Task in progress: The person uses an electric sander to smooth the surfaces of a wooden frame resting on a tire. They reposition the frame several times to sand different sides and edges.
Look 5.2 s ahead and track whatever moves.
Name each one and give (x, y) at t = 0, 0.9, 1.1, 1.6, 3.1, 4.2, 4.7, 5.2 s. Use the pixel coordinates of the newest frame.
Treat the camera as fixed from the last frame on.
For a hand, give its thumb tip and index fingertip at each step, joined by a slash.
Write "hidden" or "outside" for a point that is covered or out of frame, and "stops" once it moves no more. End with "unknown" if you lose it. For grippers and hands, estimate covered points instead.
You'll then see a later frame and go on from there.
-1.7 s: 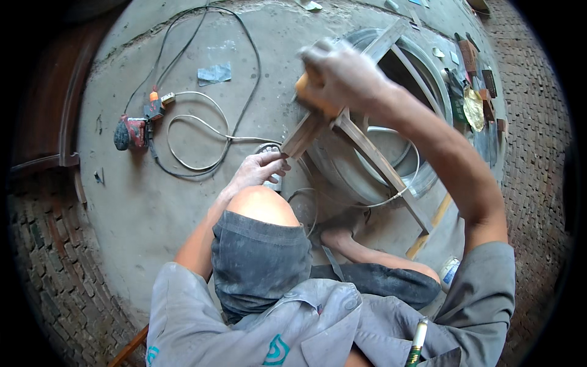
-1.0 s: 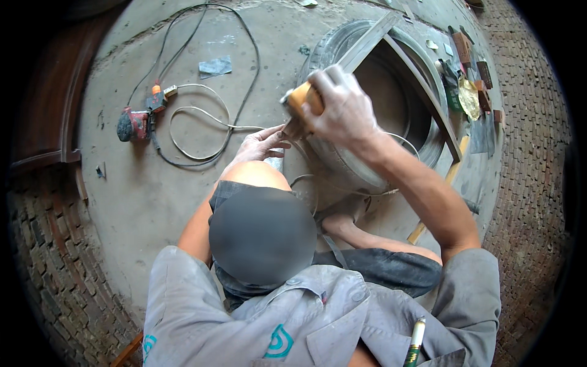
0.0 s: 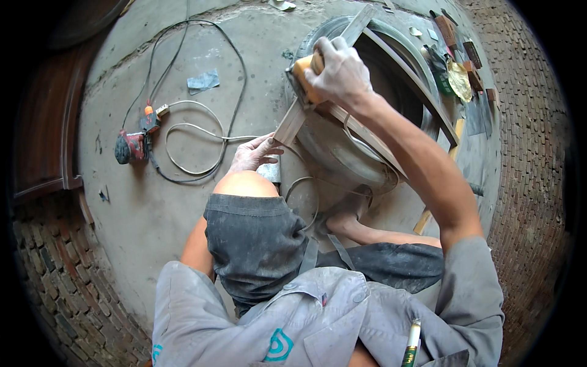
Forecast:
yellow electric palm sander: (306, 77) (307, 80) (314, 95) (318, 74) (346, 27) (359, 8) (359, 4) (352, 11)
left hand: (271, 139)/(275, 135) (327, 79)/(296, 56) (326, 102)/(305, 70) (326, 66)/(320, 42) (357, 22)/(347, 3) (372, 3)/outside (374, 1)/outside (364, 5)/outside
right hand: (306, 72)/(316, 52) (283, 109)/(319, 66) (284, 127)/(320, 94) (365, 190)/(363, 183) (410, 174)/(414, 164) stops

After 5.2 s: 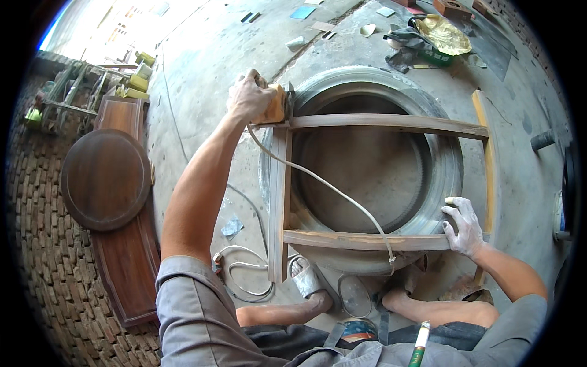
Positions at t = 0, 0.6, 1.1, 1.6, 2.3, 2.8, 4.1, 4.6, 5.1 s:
yellow electric palm sander: (272, 104) (273, 106) (277, 85) (276, 91) (276, 88) (276, 88) (274, 118) (284, 125) (278, 106)
left hand: (272, 89)/(258, 77) (275, 93)/(258, 80) (280, 70)/(263, 59) (276, 76)/(260, 64) (278, 74)/(260, 60) (278, 73)/(261, 62) (272, 106)/(257, 92) (291, 106)/(267, 101) (264, 115)/(257, 100)
right hand: (447, 226)/(448, 210) (447, 225)/(448, 210) (447, 227)/(448, 211) (448, 226)/(448, 210) (449, 226)/(449, 210) (449, 225)/(449, 210) (448, 224)/(448, 210) (367, 181)/(371, 123) (275, 103)/(272, 70)

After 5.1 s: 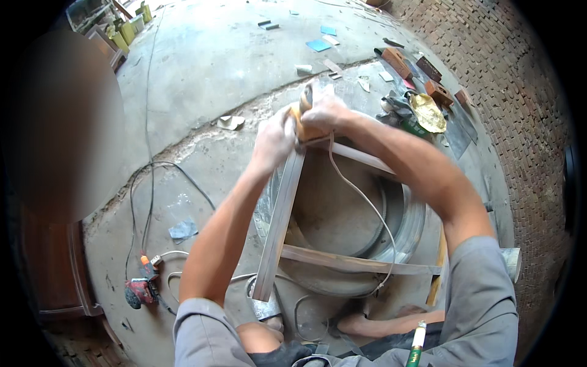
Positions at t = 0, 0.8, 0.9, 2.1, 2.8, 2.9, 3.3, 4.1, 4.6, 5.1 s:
yellow electric palm sander: (306, 119) (318, 92) (319, 91) (320, 95) (341, 85) (329, 89) (307, 96) (315, 100) (300, 119) (300, 126)
left hand: (296, 121)/(288, 104) (288, 233)/(272, 206) (289, 233)/(273, 206) (289, 233)/(273, 206) (289, 232)/(284, 203) (288, 232)/(285, 204) (287, 233)/(286, 208) (287, 233)/(282, 207) (287, 230)/(283, 210) (289, 233)/(284, 215)
right hand: (304, 115)/(310, 85) (313, 84)/(322, 63) (313, 84)/(321, 62) (316, 84)/(322, 63) (336, 75)/(346, 55) (327, 79)/(337, 58) (304, 83)/(308, 61) (308, 88)/(315, 70) (299, 106)/(301, 82) (297, 118)/(294, 93)

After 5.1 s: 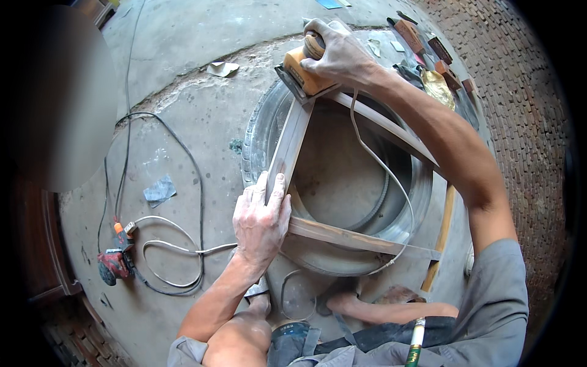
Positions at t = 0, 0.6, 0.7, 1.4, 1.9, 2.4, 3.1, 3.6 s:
yellow electric palm sander: (305, 72) (282, 96) (277, 106) (278, 116) (281, 119) (272, 148) (243, 193) (249, 183)
cigarette in green holder: (416, 342) (416, 342) (416, 342) (416, 342) (416, 342) (416, 342) outside hidden
left hand: (282, 200)/(279, 177) (276, 208)/(272, 194) (274, 210)/(271, 196) (277, 191)/(261, 195) (262, 187)/(260, 193) (192, 294)/(214, 269) outside unknown
right hand: (303, 61)/(302, 34) (288, 89)/(285, 56) (282, 99)/(276, 64) (280, 103)/(276, 70) (279, 111)/(278, 76) (270, 144)/(266, 108) (248, 194)/(234, 163) (250, 177)/(246, 145)

